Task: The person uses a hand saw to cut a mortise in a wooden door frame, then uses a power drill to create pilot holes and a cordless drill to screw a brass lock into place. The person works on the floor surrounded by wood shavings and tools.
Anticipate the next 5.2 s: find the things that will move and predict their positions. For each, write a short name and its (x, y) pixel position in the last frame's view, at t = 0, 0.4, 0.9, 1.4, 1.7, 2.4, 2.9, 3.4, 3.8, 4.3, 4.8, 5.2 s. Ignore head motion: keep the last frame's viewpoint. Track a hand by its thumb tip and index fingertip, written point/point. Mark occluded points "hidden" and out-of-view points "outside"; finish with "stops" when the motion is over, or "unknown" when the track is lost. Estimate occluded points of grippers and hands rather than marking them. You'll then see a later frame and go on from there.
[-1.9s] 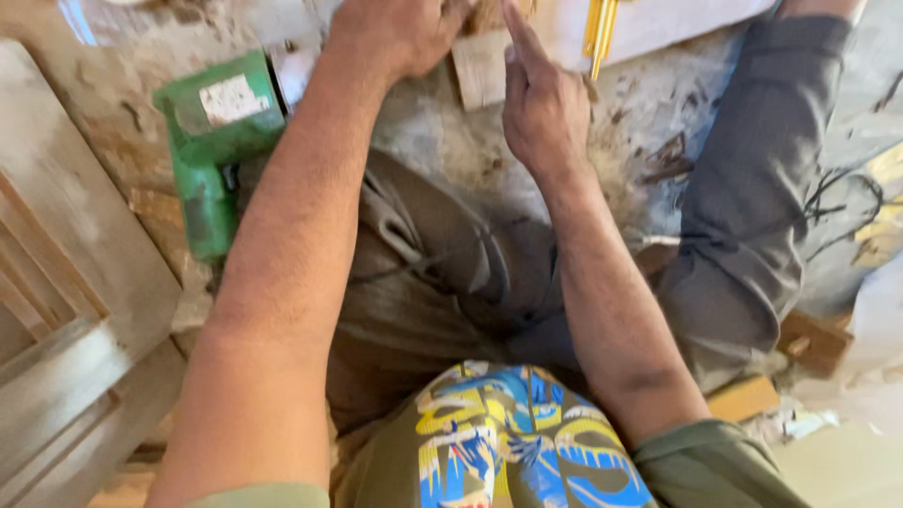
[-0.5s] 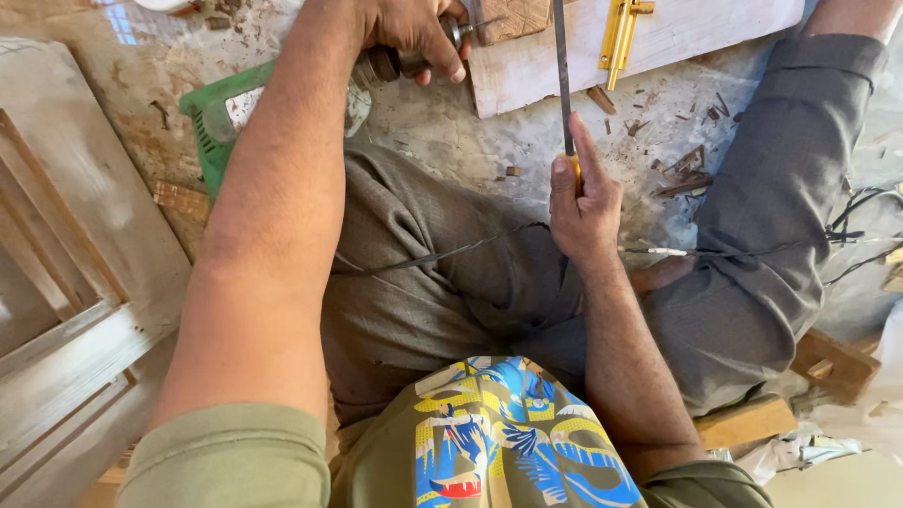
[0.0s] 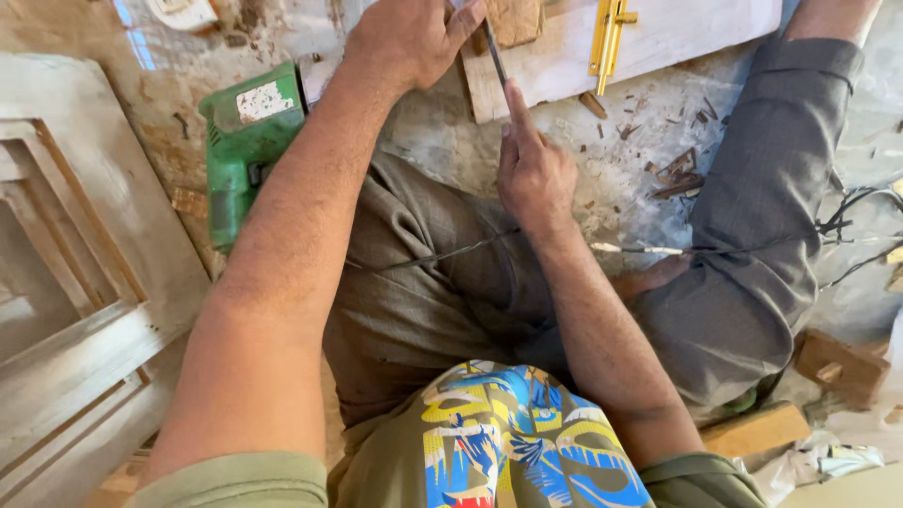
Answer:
green corded power drill: (265, 116) (259, 121) (268, 123) (269, 123) (281, 139) (287, 138) (284, 141) (284, 137) (285, 140) (284, 138) (279, 136) (269, 127)
metal file with yellow handle: (501, 71) (493, 51) (511, 82) (499, 25) (528, 75) (509, 92) (505, 33) (514, 99) (537, 80) (510, 101) (505, 32) (511, 88)
left hand: (474, 21)/(430, 43) (476, 28)/(455, 42) (487, 34)/(458, 50) (484, 33)/(445, 45) (482, 64)/(445, 11) (452, 62)/(444, 37) (452, 49)/(446, 32) (450, 53)/(443, 39) (446, 50)/(442, 34) (443, 59)/(439, 42) (459, 67)/(442, 24) (480, 31)/(426, 62)
right hand: (510, 137)/(515, 89) (512, 130)/(512, 79) (520, 123)/(516, 71) (525, 97)/(527, 52) (538, 137)/(546, 92) (525, 136)/(521, 82) (529, 127)/(527, 77) (527, 143)/(526, 97) (542, 169)/(546, 125) (521, 145)/(521, 92) (529, 119)/(532, 72) (526, 160)/(529, 118)

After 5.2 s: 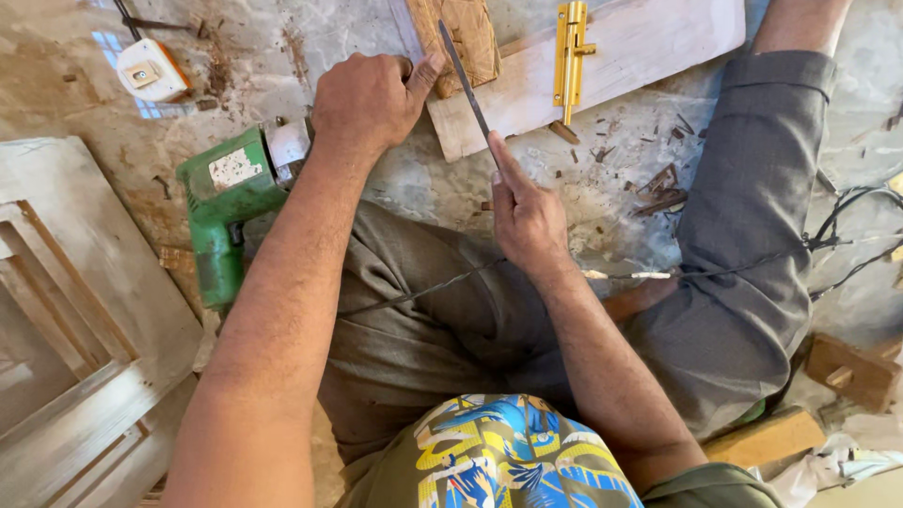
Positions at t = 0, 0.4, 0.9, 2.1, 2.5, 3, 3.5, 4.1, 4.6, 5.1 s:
green corded power drill: (243, 176) (242, 186) stops
metal file with yellow handle: (480, 116) (457, 88) (475, 127) (458, 110) (476, 126) (476, 136) (483, 114) (479, 142) (519, 113) (459, 108)
right hand: (501, 185)/(500, 144) (487, 167)/(482, 122) (484, 158)/(477, 113) (479, 161)/(476, 119) (501, 195)/(497, 150) (490, 180)/(483, 135) (488, 175)/(497, 125) (485, 181)/(482, 134) (515, 161)/(528, 117) (474, 180)/(481, 128)

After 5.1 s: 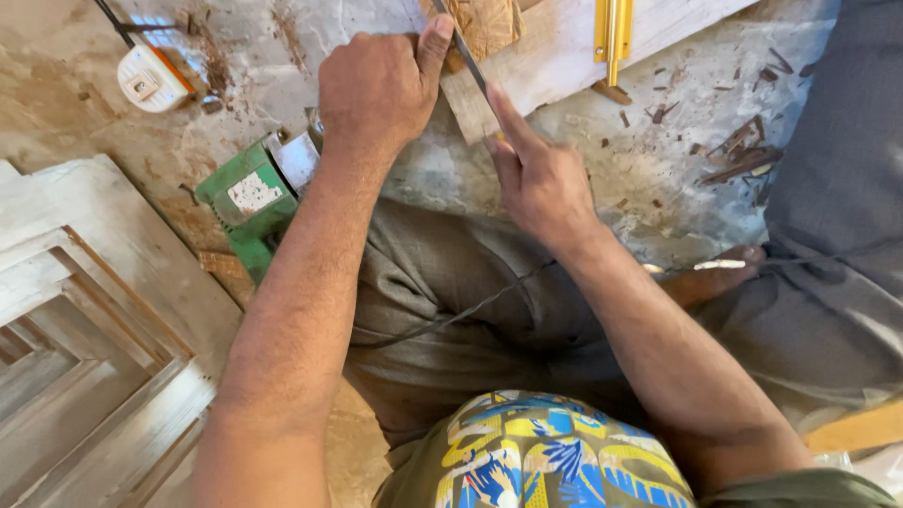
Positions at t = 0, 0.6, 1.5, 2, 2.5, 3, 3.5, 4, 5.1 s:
green corded power drill: (257, 198) (258, 197) (251, 183) (258, 196) (236, 172) (230, 174) (238, 172) stops
metal file with yellow handle: (477, 73) (540, 109) (492, 38) (553, 104) (517, 103) (497, 107) (491, 106) (466, 46) (487, 115)
left hand: (450, 18)/(415, 69) (456, 24)/(416, 65) (441, 13)/(406, 60) (429, 32)/(385, 25) outside/(400, 60) (447, 1)/(429, 62) (458, 9)/(429, 72) (455, 4)/(424, 75) (461, 30)/(435, 64)
right hand: (501, 156)/(505, 95) (542, 174)/(553, 121) (502, 98)/(518, 32) (546, 156)/(560, 108) (520, 165)/(530, 121) (514, 164)/(515, 121) (497, 146)/(493, 98) (487, 116)/(488, 72) (500, 167)/(496, 124)

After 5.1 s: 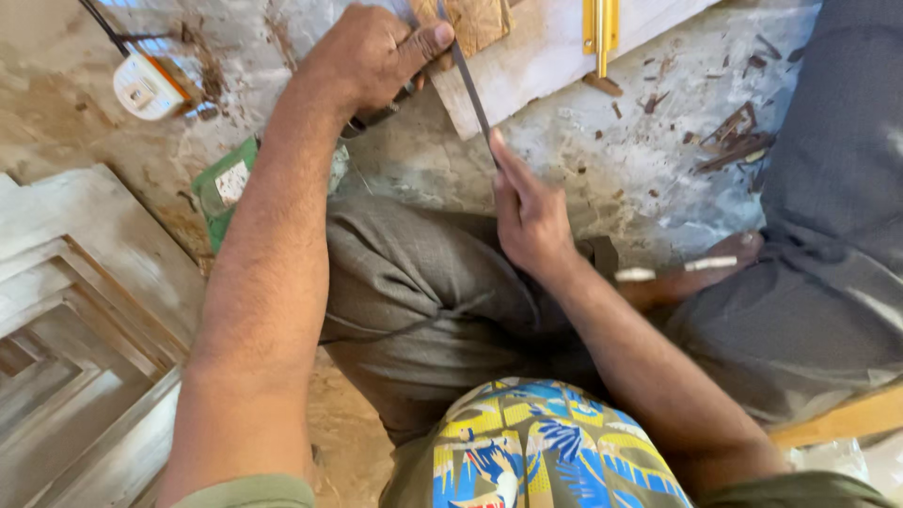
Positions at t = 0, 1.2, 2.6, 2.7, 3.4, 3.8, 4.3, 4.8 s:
green corded power drill: (233, 183) (238, 185) (65, 147) outside outside (692, 286) (896, 163) outside
metal file with yellow handle: (480, 113) (476, 92) outside outside stops
notched wooden block: (468, 20) (468, 20) (468, 20) (468, 20) (468, 20) (468, 20) (468, 20) outside
left hand: (450, 29)/(426, 65) (449, 26)/(440, 54) (3, 80)/outside unknown
right hand: (494, 164)/(489, 121) (496, 162)/(491, 107) outside outside (894, 296)/outside (714, 318)/(575, 240) (751, 261)/(706, 200) (876, 217)/(860, 184)

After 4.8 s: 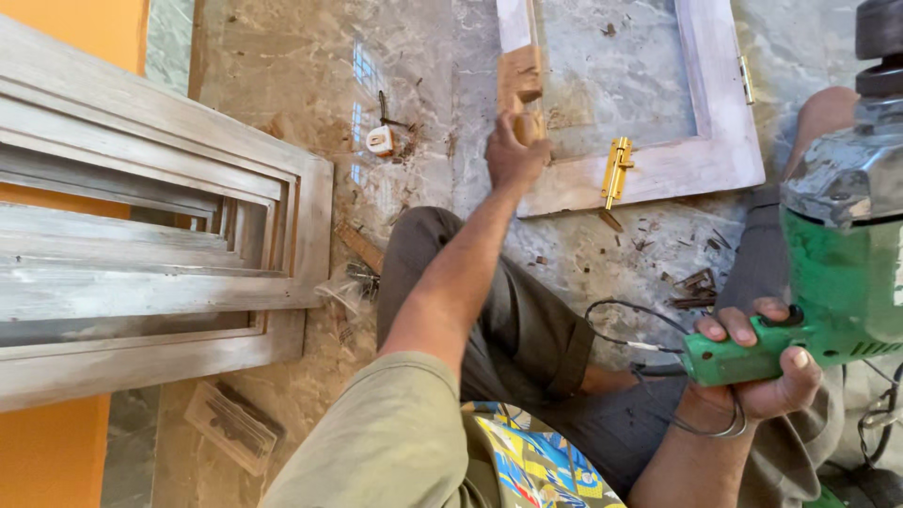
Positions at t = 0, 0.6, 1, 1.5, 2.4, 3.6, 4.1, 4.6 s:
green corded power drill: (844, 261) (876, 300) (866, 287) (839, 259) (752, 248) (676, 288) (664, 279) (655, 277)
notched wooden block: (521, 93) (334, 83) (334, 83) hidden hidden hidden hidden hidden
brass tower bolt: (617, 171) (617, 171) (568, 179) (529, 188) stops
left hand: (548, 132)/(504, 99) (592, 215)/(617, 148) (556, 218)/(576, 157) (535, 207)/(518, 146) (533, 216)/(531, 157) (540, 221)/(530, 149) (547, 225)/(540, 153) (545, 222)/(540, 156)
right hand: (794, 364)/(778, 333) (806, 386)/(789, 351) (801, 374)/(784, 334) (793, 352)/(777, 306) (723, 337)/(718, 285) (687, 392)/(688, 349) (676, 377)/(681, 342) (664, 368)/(674, 329)

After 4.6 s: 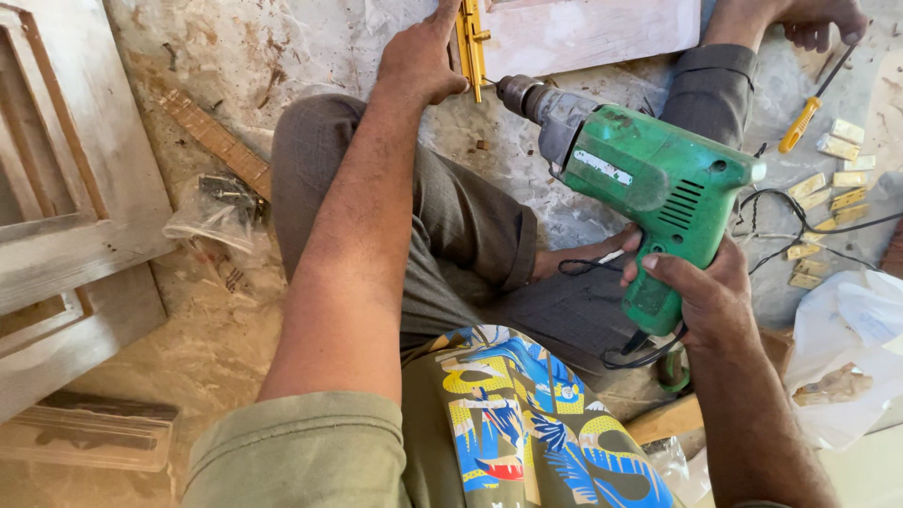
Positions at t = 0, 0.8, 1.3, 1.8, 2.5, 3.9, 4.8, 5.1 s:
green corded power drill: (638, 167) (571, 59) (556, 62) (564, 52) (562, 56) (601, 47) (580, 60) (569, 56)
right hand: (651, 262)/(649, 219) (618, 104)/(663, 71) (603, 107)/(626, 68) (628, 86)/(645, 74) (620, 98)/(654, 74) (652, 120)/outside (610, 136)/outside (602, 126)/outside

